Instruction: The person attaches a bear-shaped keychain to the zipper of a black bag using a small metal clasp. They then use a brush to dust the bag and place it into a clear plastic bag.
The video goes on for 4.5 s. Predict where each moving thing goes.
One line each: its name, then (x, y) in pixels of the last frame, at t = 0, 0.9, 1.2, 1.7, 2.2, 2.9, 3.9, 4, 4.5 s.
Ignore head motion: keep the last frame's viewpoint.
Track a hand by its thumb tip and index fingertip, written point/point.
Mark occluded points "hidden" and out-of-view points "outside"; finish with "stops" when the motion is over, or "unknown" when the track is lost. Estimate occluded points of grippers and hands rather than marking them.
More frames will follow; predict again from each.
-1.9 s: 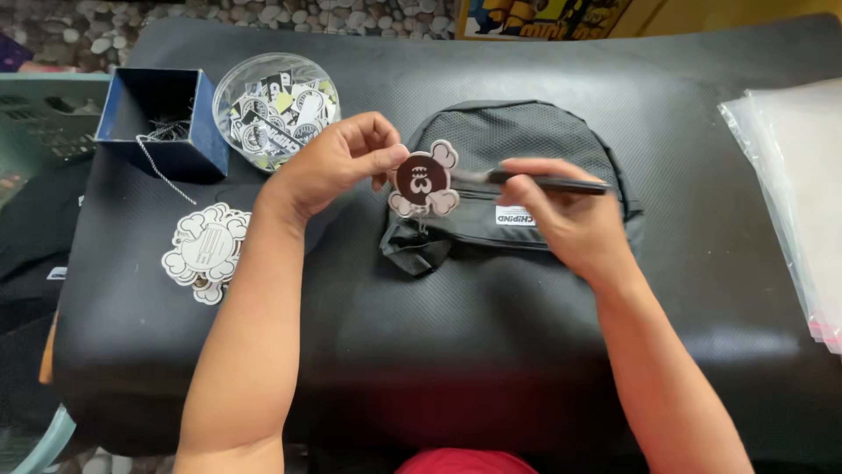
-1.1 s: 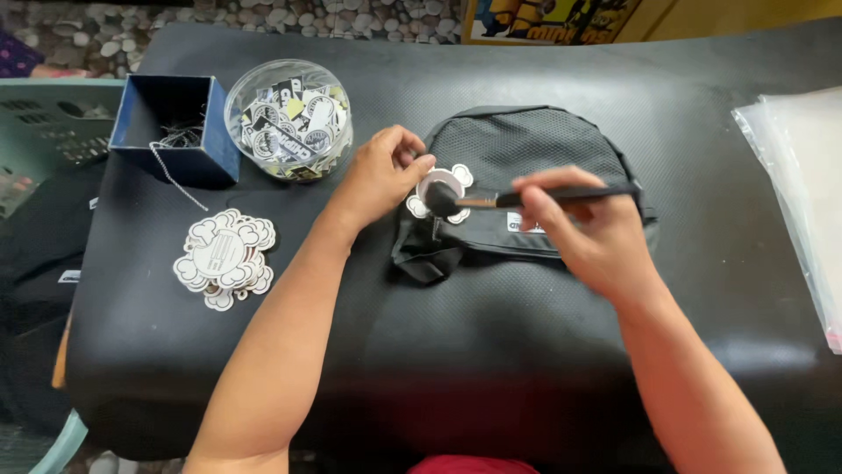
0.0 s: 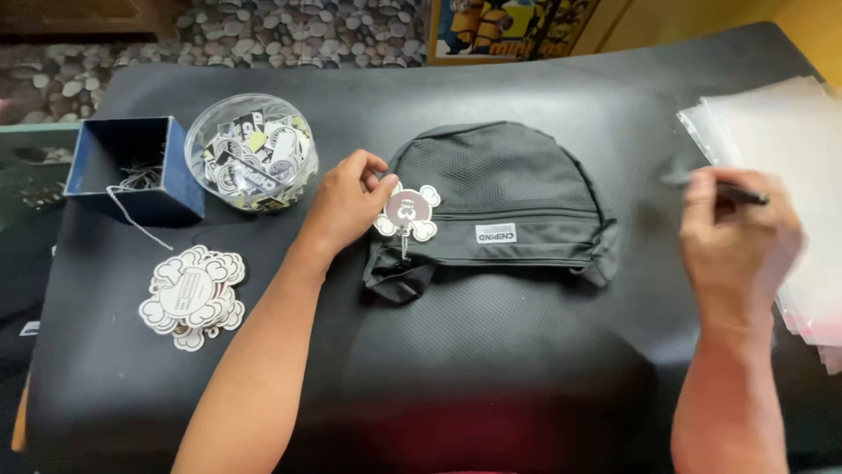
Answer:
black zippered bag: (495, 204) (488, 204) (479, 204) (477, 203) (474, 206) (488, 201) (505, 201) (507, 202) (473, 209)
bear-shaped keychain tag: (408, 211) (407, 213) (407, 213) (408, 215) (408, 215) (408, 215) (415, 198) (420, 197) hidden
black makeup brush: (717, 187) (547, 194) (480, 169) (514, 156) (554, 181) (626, 215) (442, 202) (456, 195) (538, 154)
left hand: (394, 181)/(383, 175) (392, 180)/(384, 175) (389, 185)/(384, 172) (372, 167)/(381, 170) (356, 152)/(358, 159) (394, 199)/(367, 187) (398, 195)/(376, 167) (406, 188)/(386, 160) (440, 215)/(443, 187)
right hand: (707, 174)/(706, 180) (533, 189)/(527, 183) (479, 166)/(473, 162) (505, 156)/(500, 151) (547, 172)/(548, 177) (622, 222)/(620, 200) (444, 277)/(431, 249) (456, 259)/(440, 241) (498, 236)/(525, 197)

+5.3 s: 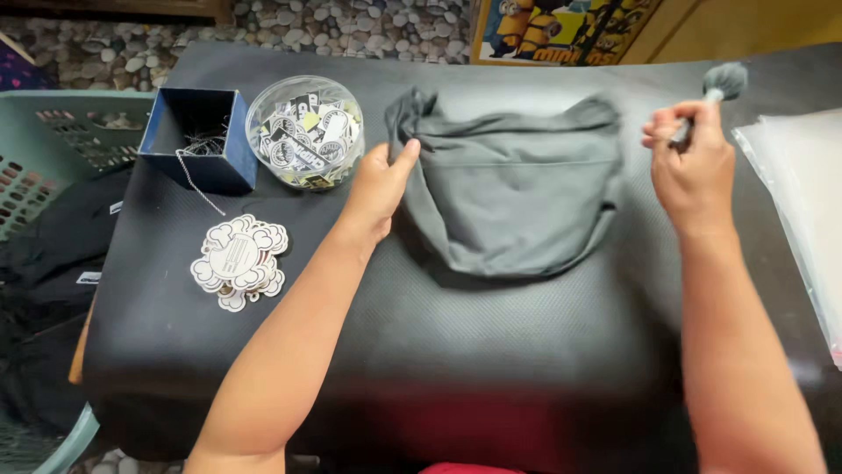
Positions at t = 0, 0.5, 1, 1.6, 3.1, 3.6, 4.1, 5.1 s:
black makeup brush: (700, 109) (554, 155) (547, 178) (700, 169) (613, 217) (668, 228) (614, 204) (703, 139)
left hand: (414, 142)/(399, 168) (407, 147)/(410, 161) (407, 145)/(390, 166) (406, 148)/(402, 167) (419, 152)/(416, 166) stops
right hand: (664, 110)/(670, 119) (580, 125)/(542, 133) (565, 149)/(536, 175) (692, 147)/(666, 155) (629, 186)/(605, 217) (680, 215)/(658, 220) (609, 190)/(602, 196) (705, 128)/(704, 137)

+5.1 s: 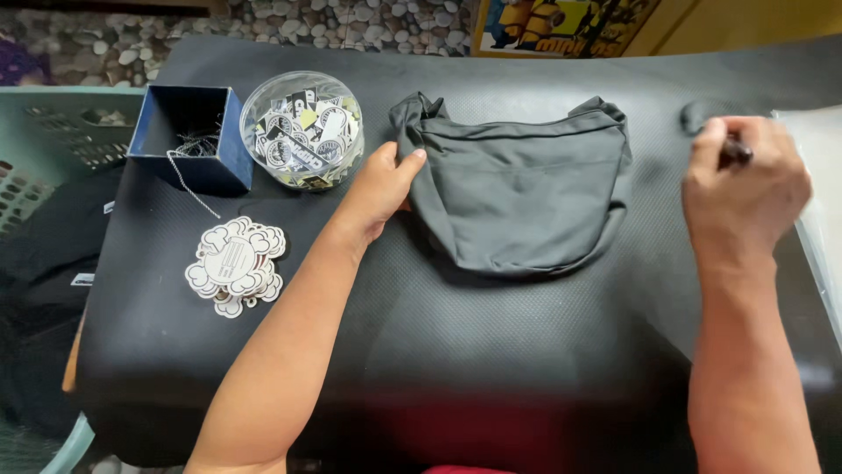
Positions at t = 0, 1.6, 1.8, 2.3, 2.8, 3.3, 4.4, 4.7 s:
black zippered bag: (513, 192) (548, 194) (553, 193) (544, 194) (603, 241) (516, 281) (544, 259) (540, 262)
bear-shaped keychain tag: hidden hidden hidden hidden hidden (568, 159) (535, 168) (528, 171)
black makeup brush: (717, 136) (331, 228) (331, 236) stops
left hand: (422, 150)/(420, 165) (474, 177)/(439, 164) (471, 173)/(441, 155) (466, 167)/(460, 125) (487, 160)/(488, 121) (535, 167)/(541, 143) (482, 173)/(464, 156) (480, 162)/(476, 137)
right hand: (720, 124)/(719, 134) (315, 260)/(311, 231) (380, 193)/(371, 151) (652, 164)/(684, 138) (834, 238)/(762, 232) (590, 162)/(555, 160) (567, 176)/(582, 137) (546, 201)/(559, 136)

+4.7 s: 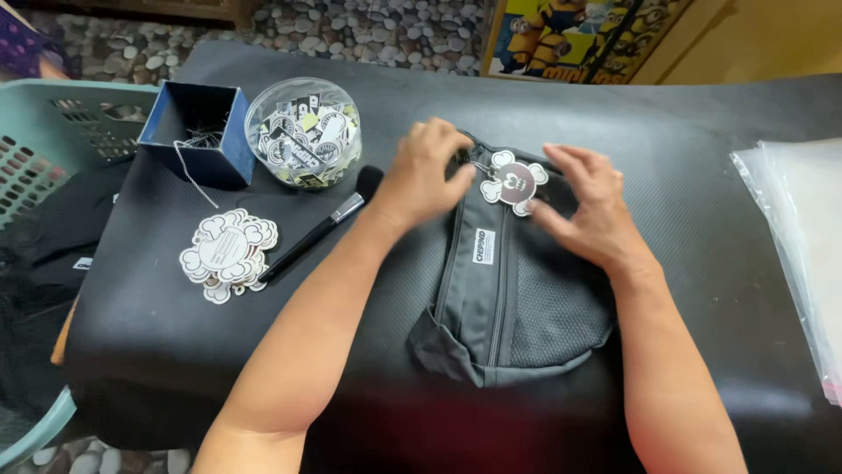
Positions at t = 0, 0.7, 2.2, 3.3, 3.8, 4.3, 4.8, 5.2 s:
black zippered bag: (521, 270) (519, 269) (511, 322) (515, 323) (519, 327) (519, 327) (517, 336) (593, 345)
bear-shaped keychain tag: (514, 182) (511, 197) (489, 240) (489, 240) (486, 239) (486, 239) (488, 250) (566, 260)
clear plastic bag: hidden hidden hidden outside (622, 172) (525, 138) (499, 142) (500, 144)
left hand: (469, 171)/(467, 148) (473, 189)/(483, 173) (478, 208)/(478, 200) (480, 202)/(478, 199) (503, 177)/(491, 180) (441, 132)/(446, 141) (422, 125)/(428, 135) (429, 127)/(432, 142)
right hand: (530, 211)/(544, 151) (522, 225)/(528, 187) (739, 237)/(750, 217) outside (707, 142)/(695, 179) (613, 168)/(592, 184) (570, 254)/(596, 224) (652, 282)/(649, 245)

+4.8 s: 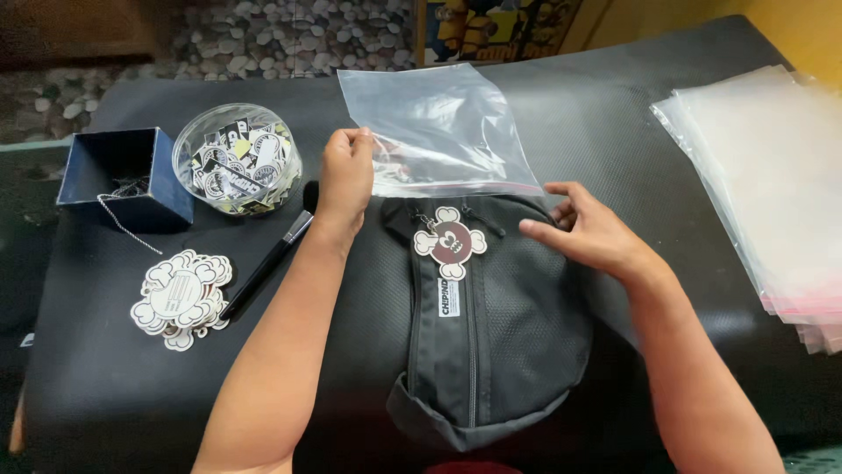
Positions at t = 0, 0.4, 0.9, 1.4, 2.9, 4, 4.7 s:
black zippered bag: (492, 319) (564, 312) (629, 308) (629, 308) (643, 312) (538, 302) (490, 259)
bear-shaped keychain tag: (450, 242) (526, 236) (588, 200) hidden (603, 269) (488, 235) (456, 197)
left hand: (362, 132)/(370, 140) (368, 133)/(374, 147) (385, 144)/(390, 156) (407, 145)/(360, 127) (477, 186)/(468, 189) (475, 201)/(464, 208) (462, 200)/(462, 206)
right hand: (527, 230)/(546, 196) (608, 241)/(599, 206) (551, 223)/(576, 153) (510, 165)/(518, 169) (658, 226)/(668, 206) (566, 210)/(608, 188) (581, 248)/(598, 237)

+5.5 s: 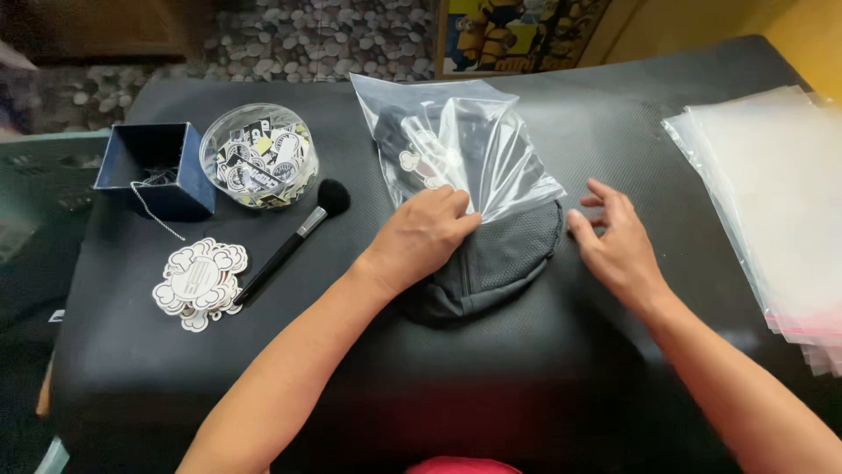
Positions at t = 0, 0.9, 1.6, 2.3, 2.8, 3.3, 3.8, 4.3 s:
black zippered bag: (476, 217) (477, 217) (473, 238) (476, 223) (474, 224) (476, 219) (474, 208) (470, 194)
bear-shaped keychain tag: (428, 158) (439, 165) (440, 189) (442, 179) (438, 179) (440, 179) (439, 171) (429, 150)
clear plastic bag: (458, 151) (475, 169) (473, 196) (472, 176) (472, 174) (471, 171) (467, 173) (464, 176)
left hand: (462, 214)/(462, 225) (465, 326)/(426, 251) (395, 288)/(390, 298) (405, 291)/(398, 266) (427, 270)/(426, 249) (427, 251)/(423, 249) (423, 260)/(423, 254) (424, 277)/(428, 271)
right hand: (572, 214)/(593, 182) (571, 231)/(575, 218) (495, 341)/(478, 312) (530, 301)/(518, 281) (492, 326)/(448, 305) (483, 311)/(459, 288) (479, 294)/(457, 269) (473, 270)/(463, 246)

